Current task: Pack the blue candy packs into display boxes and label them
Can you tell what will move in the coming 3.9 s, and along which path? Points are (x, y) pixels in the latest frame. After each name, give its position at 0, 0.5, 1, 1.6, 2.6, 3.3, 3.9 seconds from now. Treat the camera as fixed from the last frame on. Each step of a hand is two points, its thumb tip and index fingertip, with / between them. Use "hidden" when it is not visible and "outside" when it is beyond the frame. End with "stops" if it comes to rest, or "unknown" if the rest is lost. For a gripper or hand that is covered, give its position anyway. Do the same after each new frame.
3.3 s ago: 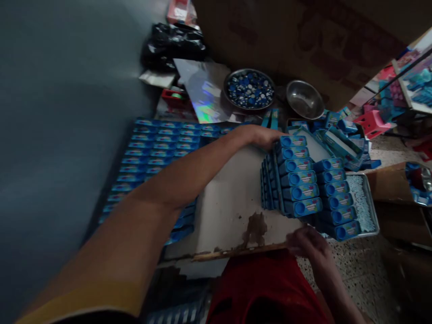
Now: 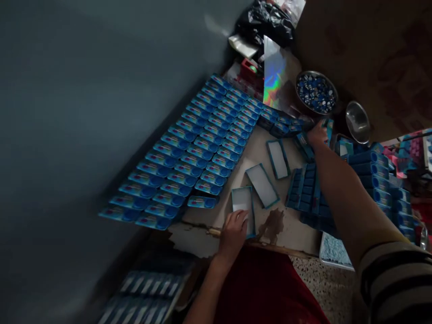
blue display box with white interior: (242, 209) (227, 215) (227, 215) (212, 226) hidden (216, 233) (197, 230)
blue display box with white interior: (262, 185) (262, 185) (253, 205) (250, 192) stops
blue display box with white interior: (306, 144) (304, 130) (261, 165) (264, 159) stops
bunch of three blue candy packs: (208, 189) (208, 189) (208, 189) (208, 189) (206, 193) (229, 207) (227, 203)
left hand: (244, 219)/(247, 213) (271, 201)/(274, 197) (259, 232)/(257, 230) (245, 221)/(249, 215) unknown
right hand: (310, 133)/(321, 124) (299, 136)/(310, 129) (261, 180)/(263, 170) (225, 189)/(231, 171) (200, 207)/(193, 180) (232, 220)/(224, 197) (236, 212)/(219, 193)

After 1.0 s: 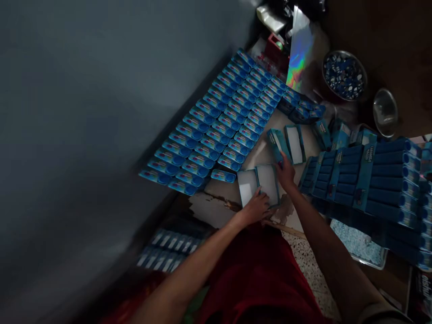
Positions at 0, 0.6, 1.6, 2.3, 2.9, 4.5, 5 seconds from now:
blue display box with white interior: (248, 186) (241, 191) hidden (244, 199) (238, 194) (246, 197) (246, 192)
blue display box with white interior: (268, 184) (270, 171) stops
bunch of three blue candy packs: (228, 165) (228, 165) (228, 167) (247, 182) (246, 179) (247, 163) (247, 163)
bunch of three blue candy packs: (240, 143) (240, 143) (240, 143) (240, 143) (240, 143) (241, 138) (242, 212)
left hand: (271, 211)/(269, 208) (259, 198)/(263, 193) unknown
right hand: (277, 162)/(280, 153) (246, 164)/(252, 149) (222, 179)/(218, 153) (249, 195)/(243, 173) (253, 189)/(239, 168) (239, 148)/(236, 121) (245, 225)/(248, 191)

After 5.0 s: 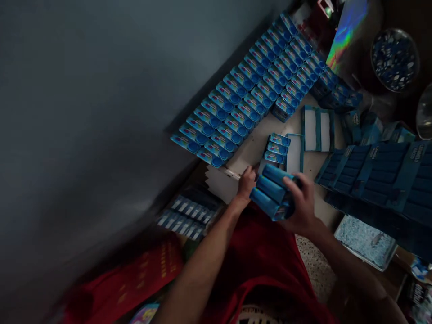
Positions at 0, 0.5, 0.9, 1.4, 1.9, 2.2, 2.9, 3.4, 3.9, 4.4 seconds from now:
blue display box with white interior: (271, 175) (271, 170) (272, 166) (268, 163) (271, 158) stops
blue display box with white interior: (294, 155) (294, 155) (294, 155) (294, 155) (294, 155) (294, 155) (289, 162) (284, 162) stops
bunch of three blue candy packs: (273, 192) (271, 175) (268, 176) (264, 175) stops
bunch of three blue candy packs: (288, 103) (288, 103) (288, 103) (288, 103) (288, 103) (289, 100) (306, 135) (295, 147) (298, 142) (298, 142)
right hand: (273, 205)/(285, 171) (266, 188)/(261, 178) (261, 185)/(255, 173) (260, 180)/(255, 168) (280, 123)/(300, 101) (273, 116)/(287, 90) (299, 148)/(315, 116) (293, 158)/(290, 133) (291, 94)/(314, 67) (293, 98)/(297, 67)

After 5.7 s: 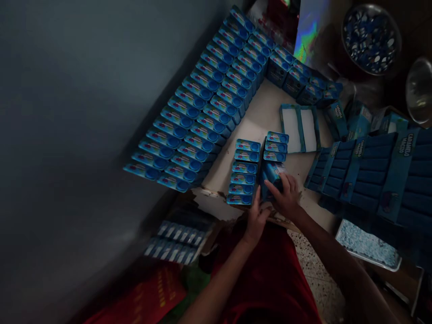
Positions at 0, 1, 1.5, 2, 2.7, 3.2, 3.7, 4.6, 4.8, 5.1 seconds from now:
blue display box with white interior: (244, 174) (244, 174) (261, 190) (269, 193) stops
blue display box with white interior: (272, 171) (276, 163) (283, 181) (290, 183) stops
blue display box with white interior: (308, 130) (308, 130) (308, 130) (306, 126) (296, 125) (287, 118) (287, 118) (287, 118) (285, 123) (284, 127)
blue display box with white interior: (291, 129) (291, 129) (291, 129) (289, 128) (256, 137) (246, 134) stops
bunch of three blue candy packs: (246, 157) (246, 157) (257, 173) (265, 179) stops
bunch of three blue candy packs: (241, 189) (241, 189) (263, 206) (275, 208) stops
bunch of three blue candy packs: (275, 147) (278, 146) (278, 163) (286, 168) stops
bunch of three blue candy packs: (272, 178) (272, 177) (287, 195) (294, 195) stops
bunch of three blue candy packs: (180, 174) (180, 174) (180, 174) (180, 174) (180, 174) (180, 174) (183, 177) (183, 189) (286, 108) (296, 103)
left hand: (270, 208)/(259, 186) (240, 186)/(225, 169) (264, 177)/(248, 159) (283, 137)/(275, 135) (247, 124)/(248, 120) (192, 181)/(195, 172) (174, 170)/(181, 160) unknown
right hand: (269, 196)/(261, 184) (256, 175)/(264, 149) (263, 168)/(268, 159) (304, 137)/(305, 135) (286, 136)/(288, 130) (222, 163)/(227, 146) (180, 190)/(178, 162) (180, 203)/(171, 162) (276, 124)/(300, 85) (291, 111)/(309, 83)

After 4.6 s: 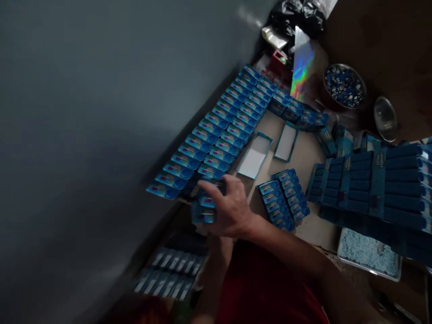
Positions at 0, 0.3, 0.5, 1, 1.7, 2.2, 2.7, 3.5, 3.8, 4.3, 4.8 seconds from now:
blue display box with white interior: (286, 142) (285, 145) (284, 148) (282, 150) (284, 151) (284, 151) (284, 151) (291, 146) (291, 145) (289, 143) (290, 139)
bunch of three blue candy packs: (208, 205) (289, 136) (293, 130) (286, 137) (291, 137) (291, 137) (291, 137) (295, 132) (295, 130) stops
bunch of three blue candy packs: (215, 165) (215, 165) (215, 165) (215, 165) (215, 165) (214, 170) (280, 161) (289, 156) (289, 155) (285, 152) (287, 149)
right hand: (204, 218)/(201, 182) (281, 147)/(299, 121) (290, 136)/(302, 116) (284, 146)/(289, 121) (203, 179)/(214, 151) (210, 181)/(201, 153) (277, 170)/(280, 148) (289, 161)/(290, 148) (288, 161)/(292, 144) (282, 159)/(283, 138) (294, 156)/(302, 145)

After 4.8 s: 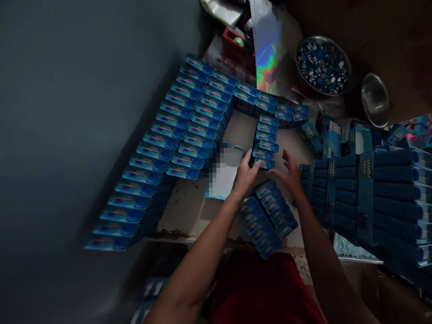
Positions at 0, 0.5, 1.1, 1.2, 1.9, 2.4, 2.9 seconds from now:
blue display box with white interior: (225, 172) (225, 172) (225, 172) (225, 172) (225, 172) (225, 184) (227, 185)
bunch of three blue candy packs: (188, 162) (188, 162) (188, 162) (188, 162) (185, 163) (219, 171) (228, 169)
left hand: (259, 157)/(253, 147) (261, 147)/(251, 141) (221, 195)/(224, 189) (198, 225)/(200, 219) (201, 225)/(200, 216) (210, 190)/(211, 186) (213, 193)/(215, 192)
right hand: (270, 167)/(281, 148) (267, 151)/(271, 145) (207, 173)/(221, 144) (170, 179)/(190, 144) (184, 174)/(176, 139) (216, 181)/(227, 140) (228, 177)/(215, 148)

